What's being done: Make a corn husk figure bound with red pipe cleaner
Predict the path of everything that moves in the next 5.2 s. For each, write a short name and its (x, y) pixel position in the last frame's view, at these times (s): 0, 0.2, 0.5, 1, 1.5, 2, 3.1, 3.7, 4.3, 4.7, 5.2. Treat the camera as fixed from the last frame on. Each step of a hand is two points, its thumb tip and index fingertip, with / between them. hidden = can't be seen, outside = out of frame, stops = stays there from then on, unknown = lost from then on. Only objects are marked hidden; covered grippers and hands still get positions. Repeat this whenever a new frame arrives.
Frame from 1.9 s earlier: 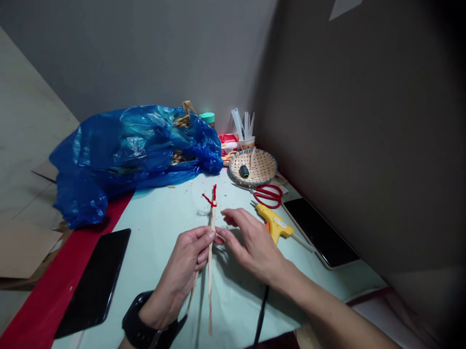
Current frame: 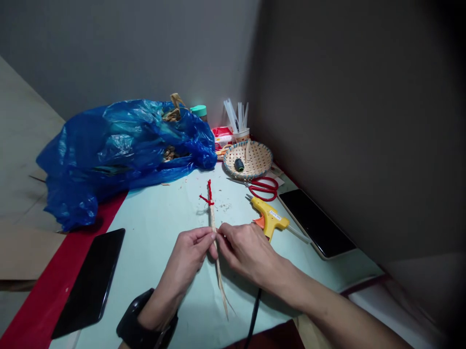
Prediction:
pale corn husk strips: (215, 242) (212, 231) (205, 242) (207, 247) (210, 239) (212, 233) (211, 234) (208, 253) (213, 249) (210, 235) (213, 242)
left hand: (218, 231)/(217, 247) (217, 231)/(217, 243) (214, 231)/(216, 236) (214, 235)/(211, 233) (207, 235)/(204, 246) (214, 241)/(209, 260) (216, 240)/(221, 251) (212, 242)/(217, 242) (205, 248)/(207, 252) (219, 265)/(225, 265) (218, 240)/(220, 245)
right hand: (220, 238)/(225, 246) (217, 250)/(216, 251) (215, 238)/(215, 247) (210, 235)/(215, 250) (214, 236)/(221, 253) (208, 236)/(211, 256) (227, 266)/(221, 261) (214, 239)/(215, 239) (213, 241)/(222, 259) (210, 244)/(205, 257) (211, 248)/(209, 265)

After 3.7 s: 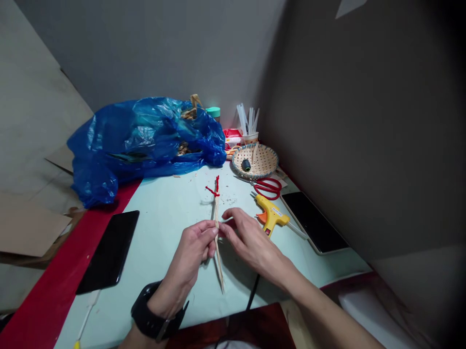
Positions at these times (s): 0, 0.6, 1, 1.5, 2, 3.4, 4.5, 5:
pale corn husk strips: (216, 236) (220, 233) (219, 220) (222, 226) (222, 227) (206, 233) (219, 185) (217, 187)
red pipe cleaner: (216, 189) (216, 190) (217, 189) (218, 188) (218, 189) (216, 192) (224, 178) (221, 177)
left hand: (221, 226)/(224, 228) (215, 230)/(215, 235) (225, 246)/(230, 247) (226, 225)/(227, 230) (225, 229)/(229, 234) (212, 229)/(215, 237) (226, 181)/(224, 185) (224, 182)/(224, 185)
right hand: (223, 224)/(223, 225) (221, 227)/(228, 243) (219, 228)/(213, 239) (220, 230)/(218, 244) (224, 232)/(220, 244) (239, 199)/(236, 203) (230, 183)/(228, 186) (224, 182)/(225, 185)

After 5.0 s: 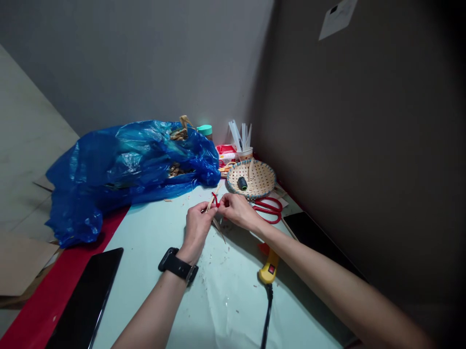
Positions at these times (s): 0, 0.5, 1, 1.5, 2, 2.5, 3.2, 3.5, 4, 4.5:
left hand: (219, 208)/(219, 211) (218, 204)/(219, 207) (218, 203)/(219, 209) (219, 203)/(216, 210) (216, 204)/(220, 204) (215, 206)/(215, 211) (214, 205)/(216, 207) (214, 208)/(216, 212) (212, 207)/(210, 212) (213, 211)/(210, 217)

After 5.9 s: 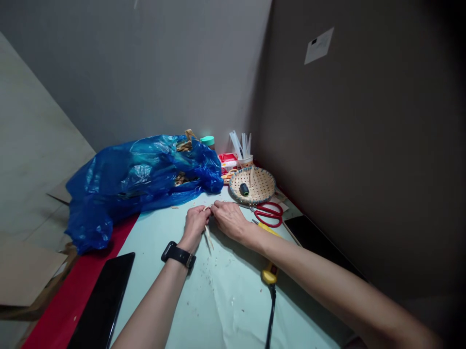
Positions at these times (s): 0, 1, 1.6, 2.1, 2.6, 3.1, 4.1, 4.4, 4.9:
pale corn husk strips: (208, 231) (208, 228) (213, 231) (210, 213) (208, 227) (211, 210) (208, 217) (208, 218) (205, 230)
left hand: (214, 210)/(207, 217) (217, 209)/(213, 208) (220, 209)/(215, 214) (218, 213)/(217, 216) (220, 211)/(216, 214) (216, 209)/(218, 212) (214, 213)/(215, 217) (215, 215)/(214, 220) (219, 214)/(214, 216)
right hand: (217, 216)/(214, 214) (217, 209)/(216, 211) (221, 207)/(220, 211) (221, 209)/(217, 204) (219, 209)/(216, 209) (222, 212)/(218, 206) (220, 213)/(218, 211) stops

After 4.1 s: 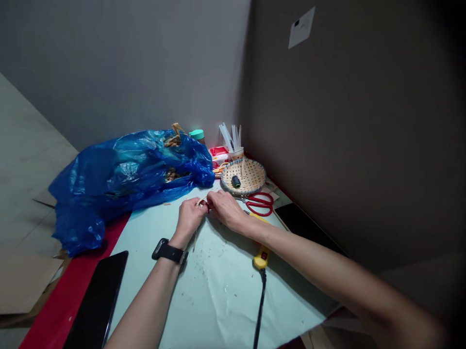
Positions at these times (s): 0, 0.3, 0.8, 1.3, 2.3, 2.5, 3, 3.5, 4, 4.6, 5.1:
pale corn husk strips: (199, 211) (200, 212) (197, 224) (200, 226) (197, 235) (194, 235) (205, 224) (203, 231) (201, 241) (208, 249) (209, 249)
left hand: (205, 207)/(206, 211) (206, 209)/(205, 213) (210, 207)/(205, 209) (210, 208)/(206, 210) (211, 215)/(204, 216) (207, 211)/(206, 213) (208, 212)/(210, 209) (214, 208)/(213, 206) stops
right hand: (212, 207)/(210, 204) (212, 207)/(211, 205) (211, 205)/(210, 207) (212, 209)/(211, 211) (218, 211)/(219, 211) (219, 218)/(221, 218) (220, 217)/(222, 220) (223, 217)/(221, 220) (214, 193)/(210, 191) (208, 200)/(202, 200) (210, 203)/(209, 208)

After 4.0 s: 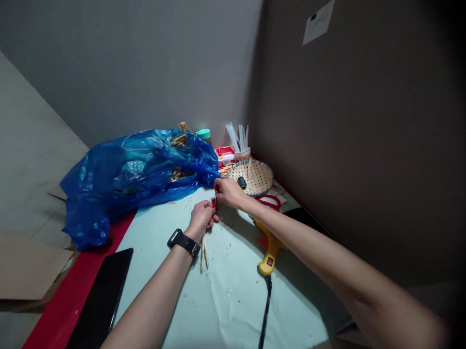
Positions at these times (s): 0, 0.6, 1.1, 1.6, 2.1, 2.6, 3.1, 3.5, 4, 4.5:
pale corn husk strips: (205, 242) (211, 250) (212, 251) (214, 251) (217, 250) (217, 248) (219, 251) (218, 248) (215, 245) (212, 243)
red pipe cleaner: (216, 199) (211, 201) (211, 204) (210, 205) (212, 203) (208, 204) (211, 204) hidden hidden hidden
right hand: (219, 194)/(215, 192) (212, 201)/(207, 201) (215, 204)/(214, 209) (212, 207)/(210, 209) (217, 205)/(209, 205) (210, 204)/(211, 209) (216, 206)/(213, 207) (211, 207)/(210, 207) (216, 208)/(215, 206) (214, 204)/(216, 203)

